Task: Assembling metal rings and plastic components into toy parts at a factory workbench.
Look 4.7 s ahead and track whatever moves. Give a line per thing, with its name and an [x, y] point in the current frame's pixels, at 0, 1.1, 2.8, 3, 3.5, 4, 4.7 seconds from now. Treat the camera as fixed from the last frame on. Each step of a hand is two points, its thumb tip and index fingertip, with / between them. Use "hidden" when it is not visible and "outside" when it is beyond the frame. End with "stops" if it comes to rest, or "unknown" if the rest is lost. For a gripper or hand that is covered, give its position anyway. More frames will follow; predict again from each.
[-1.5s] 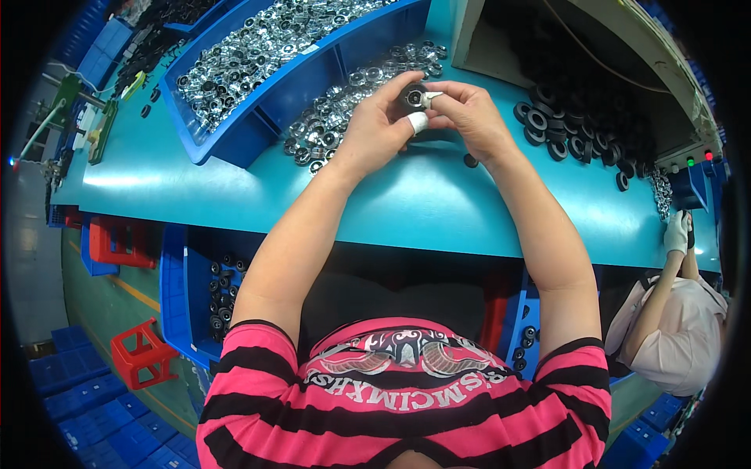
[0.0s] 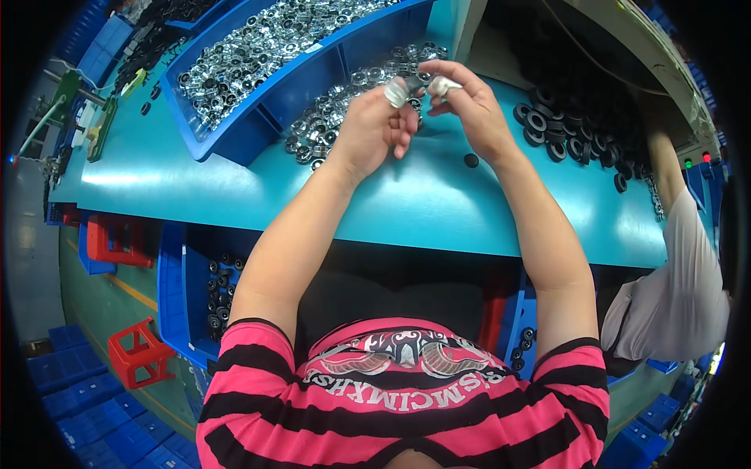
chrome wheel hub: hidden hidden [431, 91] [441, 82] [429, 92] [421, 94] [417, 103]
left hand: [402, 86]/[422, 99] [207, 295]/[199, 276] [378, 83]/[398, 65] [412, 107]/[394, 69] [406, 102]/[397, 79] [403, 103]/[405, 75] [404, 102]/[418, 87]
right hand: [436, 93]/[418, 73] [525, 124]/[531, 107] [429, 104]/[431, 78] [434, 93]/[440, 73] [424, 108]/[426, 82] [420, 110]/[423, 84] [423, 111]/[419, 95]

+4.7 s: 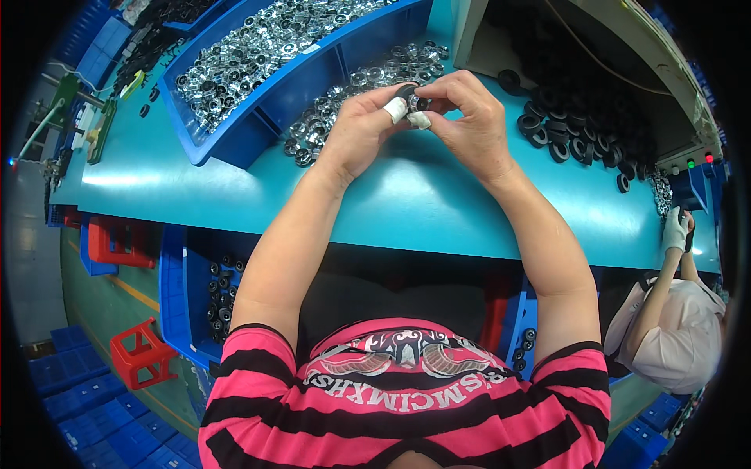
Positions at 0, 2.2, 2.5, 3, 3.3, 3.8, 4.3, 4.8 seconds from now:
black rubber toy tire: [405, 97] [411, 103] [414, 105] [408, 104] [400, 104] [409, 114] stops
chrome wheel hub: [418, 103] [413, 103] [417, 105] [410, 104] [410, 108] [410, 114] stops
left hand: [405, 102]/[418, 86] [419, 123]/[421, 85] [421, 124]/[425, 86] [427, 128]/[414, 92] [422, 126]/[407, 92] [414, 125]/[412, 100] stops
right hand: [424, 111]/[420, 96] [426, 108]/[415, 97] [425, 106]/[411, 97] [493, 81]/[497, 56] [465, 84]/[462, 67] [418, 117]/[414, 103] [417, 122]/[414, 107] [422, 116]/[416, 108]

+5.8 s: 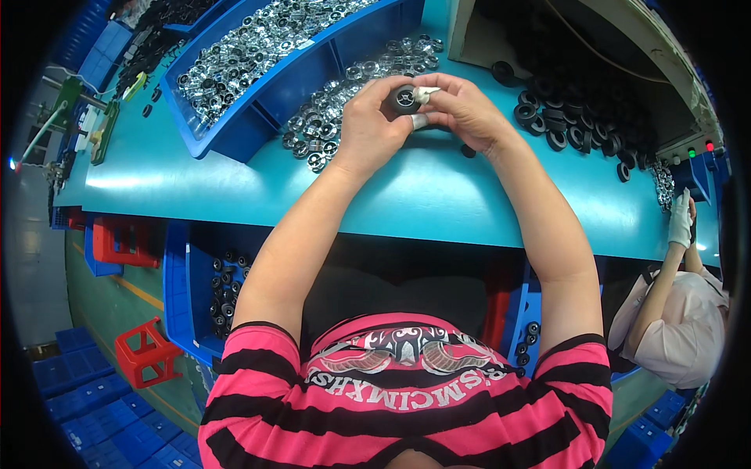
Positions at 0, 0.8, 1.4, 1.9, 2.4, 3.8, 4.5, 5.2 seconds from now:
black rubber toy tire: [404, 100] [412, 101] [402, 93] [406, 98] [384, 97] hidden hidden hidden
chrome wheel hub: [405, 98] [412, 101] [401, 93] [406, 98] [383, 97] hidden hidden hidden
black rubber toy tire: [502, 72] [502, 72] [502, 72] [502, 72] hidden [407, 128] [379, 93] [372, 92]
left hand: [417, 118]/[410, 85] [420, 123]/[413, 90] [413, 113]/[401, 83] [409, 114]/[403, 87] [351, 80]/[417, 101] [347, 161]/[346, 127] [354, 74]/[406, 75] [349, 79]/[381, 85]
right hand: [418, 95]/[410, 85] [425, 107]/[415, 83] [423, 95]/[412, 79] [421, 93]/[407, 77] [490, 81]/[489, 61] [407, 131]/[395, 69] [427, 99]/[412, 82] [425, 91]/[418, 68]

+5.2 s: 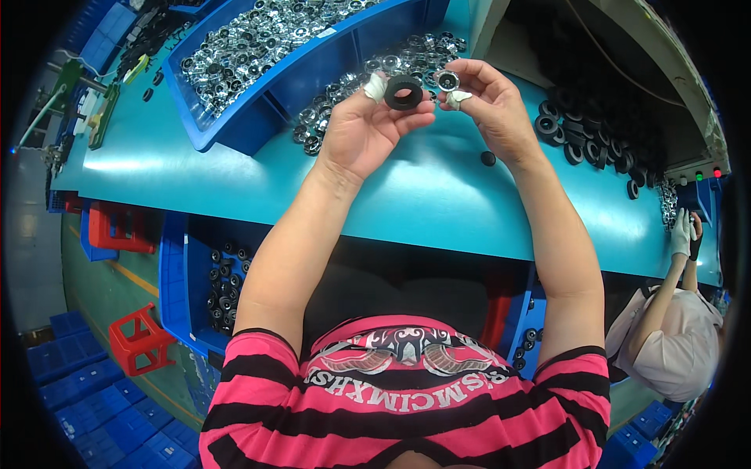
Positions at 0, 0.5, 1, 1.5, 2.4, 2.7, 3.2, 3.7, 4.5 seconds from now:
black rubber toy tire: [402, 94] [402, 94] [406, 93] [419, 103] [408, 103] [410, 96] [413, 100] [413, 96] [421, 97]
chrome wheel hub: [447, 81] [447, 82] [440, 90] [421, 100] [415, 106] hidden hidden hidden hidden
left hand: [373, 75]/[407, 85] [367, 78]/[402, 86] [373, 77]/[397, 82] [389, 84]/[420, 84] [422, 103]/[421, 91] [422, 94]/[425, 79] [414, 98]/[422, 88] [416, 91]/[423, 76] [417, 97]/[431, 84]
right hand: [453, 95]/[445, 70] [454, 99]/[443, 73] [450, 106]/[436, 78] [423, 121]/[416, 91] [428, 121]/[420, 96] [431, 116]/[422, 89] [426, 118]/[420, 90] [428, 109]/[421, 87] [438, 106]/[426, 88]

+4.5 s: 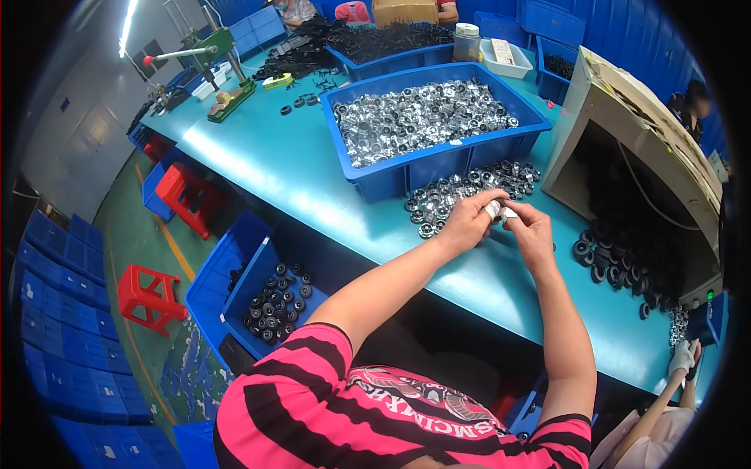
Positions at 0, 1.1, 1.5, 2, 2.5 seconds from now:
left hand: [496, 208]/[507, 202] [498, 227]/[514, 204] [501, 225]/[512, 201] [497, 211]/[500, 201] [502, 222]/[502, 191]

